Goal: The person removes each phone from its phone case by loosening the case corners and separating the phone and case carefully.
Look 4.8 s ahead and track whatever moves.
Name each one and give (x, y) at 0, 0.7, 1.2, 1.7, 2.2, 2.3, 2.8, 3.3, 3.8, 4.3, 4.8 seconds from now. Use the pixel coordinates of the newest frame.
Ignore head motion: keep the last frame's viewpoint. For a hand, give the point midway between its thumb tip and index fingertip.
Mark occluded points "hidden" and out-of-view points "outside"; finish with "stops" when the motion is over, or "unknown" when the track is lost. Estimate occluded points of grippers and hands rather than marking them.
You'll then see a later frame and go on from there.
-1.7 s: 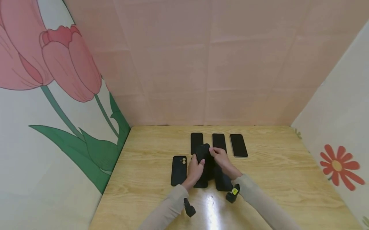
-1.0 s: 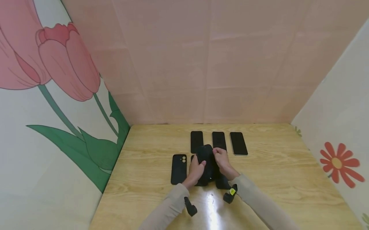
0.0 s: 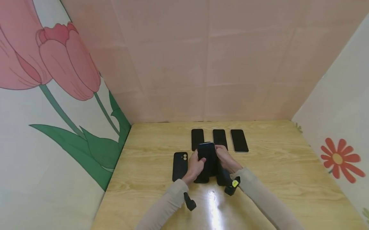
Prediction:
black smartphone: (208, 158) (203, 155) (201, 154) (199, 150) (201, 151) (201, 151) (200, 149) (198, 150) stops
black phone case: (210, 160) (205, 157) (202, 156) (201, 153) (203, 153) (203, 154) (202, 152) (200, 152) stops
left hand: (211, 155) (205, 154) (202, 151) (203, 148) (204, 148) (203, 148) (199, 147) stops
right hand: (220, 151) (214, 147) (215, 151) (215, 154) (220, 156) (220, 156) (218, 155) (217, 155) (213, 154) stops

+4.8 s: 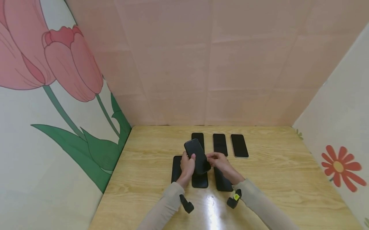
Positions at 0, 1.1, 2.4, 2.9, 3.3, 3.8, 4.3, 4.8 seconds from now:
black smartphone: (197, 156) (198, 157) (202, 156) (206, 157) (209, 157) (220, 152) (234, 146) (242, 143)
right hand: (214, 158) (213, 162) (217, 161) (220, 161) (225, 160) (235, 154) (249, 149) (258, 147)

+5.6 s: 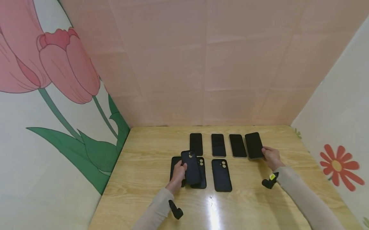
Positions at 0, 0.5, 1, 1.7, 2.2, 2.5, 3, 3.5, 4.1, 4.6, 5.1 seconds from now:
black phone case: (191, 167) (192, 168) (193, 168) (195, 168) (196, 170) (196, 170) (198, 170) (205, 170) (218, 171) (222, 171) (231, 171)
left hand: (192, 162) (192, 162) (193, 161) (196, 162) (197, 163) (198, 164) (198, 164) (205, 164) (220, 167) (222, 165) (231, 166)
right hand: (270, 148) (272, 149) (273, 149) (274, 150) (276, 151) (276, 153) (272, 152) (270, 151) (271, 153) stops

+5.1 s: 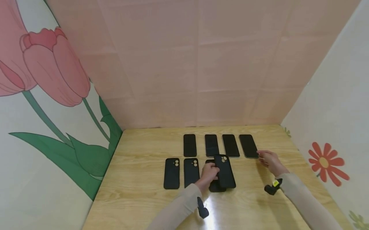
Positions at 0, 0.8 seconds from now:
black phone case: (225, 171) (235, 176)
left hand: (225, 166) (235, 171)

